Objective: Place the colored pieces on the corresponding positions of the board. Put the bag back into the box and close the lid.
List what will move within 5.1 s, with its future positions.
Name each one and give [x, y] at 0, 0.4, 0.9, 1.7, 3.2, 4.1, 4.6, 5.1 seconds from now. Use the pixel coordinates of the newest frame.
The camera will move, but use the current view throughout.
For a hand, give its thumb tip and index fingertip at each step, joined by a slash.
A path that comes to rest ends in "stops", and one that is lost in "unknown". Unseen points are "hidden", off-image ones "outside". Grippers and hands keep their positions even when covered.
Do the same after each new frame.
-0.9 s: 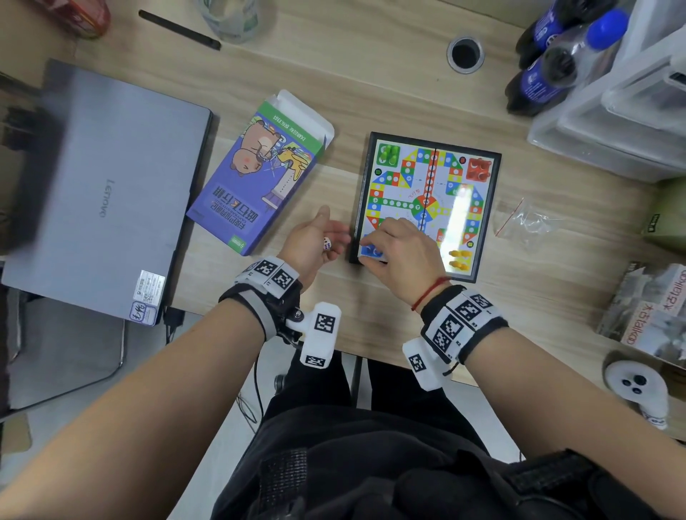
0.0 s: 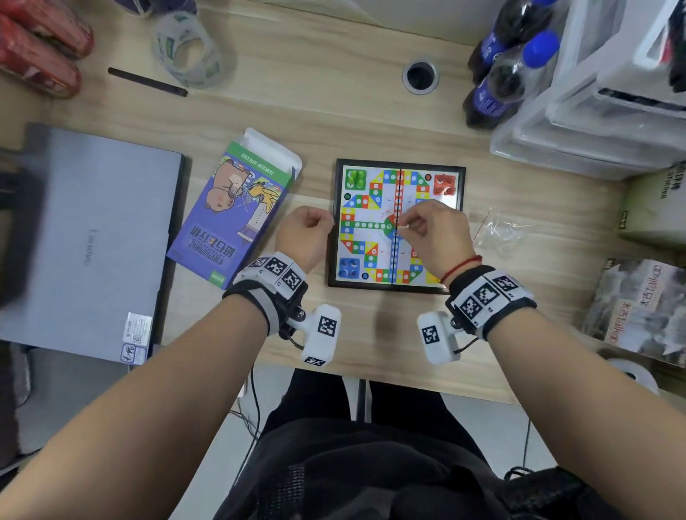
purple and green game box: [235, 211] [235, 211] [235, 211] [254, 197] [217, 95] [219, 101] [297, 33] [345, 62]
small clear plastic bag: [499, 231] [499, 231] [499, 231] [350, 145] hidden hidden hidden hidden
left hand: [329, 217]/[331, 218] [339, 227]/[334, 214] [325, 210]/[325, 194] [288, 221]/[231, 156] [303, 147]/outside [294, 147]/outside [300, 103]/[198, 29] [315, 105]/[290, 76]
right hand: [401, 230]/[401, 222] [404, 230]/[393, 220] [480, 227]/[499, 193] [355, 153]/[360, 153] outside [188, 42]/outside [372, 32]/[371, 57] [398, 95]/[393, 100]

